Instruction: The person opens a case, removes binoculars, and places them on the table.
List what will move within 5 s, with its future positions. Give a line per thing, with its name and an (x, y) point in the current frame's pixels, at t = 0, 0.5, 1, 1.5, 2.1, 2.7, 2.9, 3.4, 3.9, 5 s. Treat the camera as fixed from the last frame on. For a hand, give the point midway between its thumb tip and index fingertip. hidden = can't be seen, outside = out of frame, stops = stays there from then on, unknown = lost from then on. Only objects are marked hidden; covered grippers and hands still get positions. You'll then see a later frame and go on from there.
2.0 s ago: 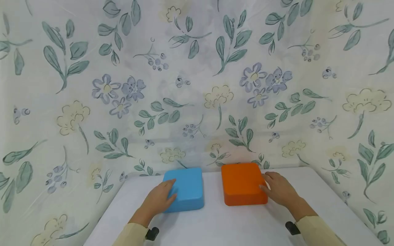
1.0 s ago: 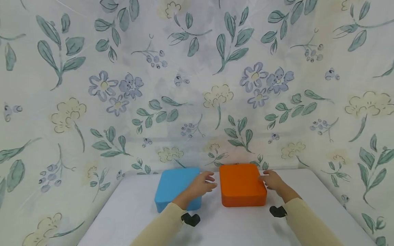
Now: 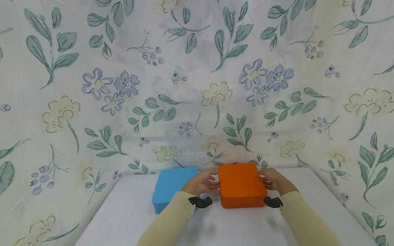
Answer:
orange square case lid: (241, 180) (240, 181) (241, 180) (240, 182) (242, 180) (244, 189) (243, 195) (245, 206) (249, 218) (252, 231)
left hand: (206, 175) (210, 181) (211, 182) (213, 183) (213, 180) (211, 186) (210, 189) (209, 200) (212, 211) (214, 231)
right hand: (248, 172) (247, 177) (248, 176) (247, 178) (249, 176) (249, 181) (250, 186) (251, 196) (256, 205) (262, 224)

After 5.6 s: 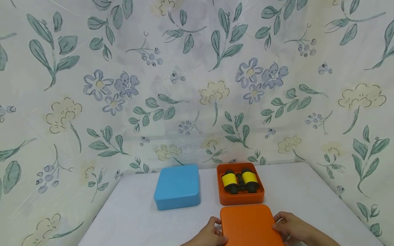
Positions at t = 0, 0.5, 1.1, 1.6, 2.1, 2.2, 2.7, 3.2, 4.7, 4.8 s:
yellow and black binoculars: (240, 180) (240, 180) (240, 180) (240, 180) (240, 180) (240, 180) (237, 181) (237, 181) (243, 172) (245, 171)
left hand: (215, 229) (216, 231) (217, 235) (214, 232) (214, 189) (214, 186) (215, 183) unknown
right hand: (261, 223) (261, 225) (259, 226) (260, 222) (240, 189) (235, 185) (227, 181) (227, 180) (231, 170) (233, 170)

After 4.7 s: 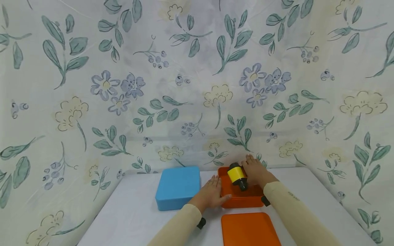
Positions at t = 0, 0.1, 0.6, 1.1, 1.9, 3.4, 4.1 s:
yellow and black binoculars: (244, 174) (247, 174) (257, 171) (273, 173) (287, 180) (292, 186) (292, 186)
right hand: (232, 173) (235, 173) (248, 170) (263, 173) (279, 180) (269, 178) (226, 172)

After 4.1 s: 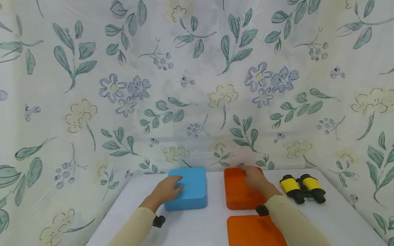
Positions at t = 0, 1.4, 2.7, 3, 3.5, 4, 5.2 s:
blue square case lid: (186, 182) (186, 182) (186, 185) (186, 185) (186, 184) (186, 183) (181, 204)
left hand: (174, 180) (154, 181) (157, 186) (157, 186) (158, 185) (158, 184) (149, 201)
right hand: (232, 173) (197, 178) (196, 184) (196, 178) (196, 177) (194, 178) (194, 195)

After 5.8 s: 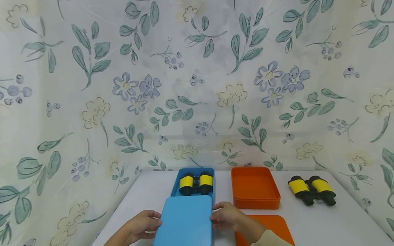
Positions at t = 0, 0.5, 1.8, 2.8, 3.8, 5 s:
blue square case lid: (186, 221) (186, 229) stops
yellow and black binoculars: (196, 183) (196, 183) (196, 183) (195, 183) (194, 183) (198, 172)
left hand: (153, 218) (153, 229) unknown
right hand: (200, 211) (201, 222) (203, 220) (187, 183) (185, 184) (189, 173)

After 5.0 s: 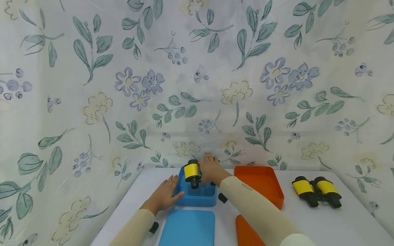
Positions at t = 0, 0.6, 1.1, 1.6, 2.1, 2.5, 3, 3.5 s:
yellow and black binoculars: (201, 172) (222, 172) (245, 170) (266, 171) (286, 175) (299, 184) (317, 201) (330, 217)
right hand: (191, 171) (212, 171) (234, 169) (256, 171) (274, 176) (284, 185) (302, 203) (313, 218)

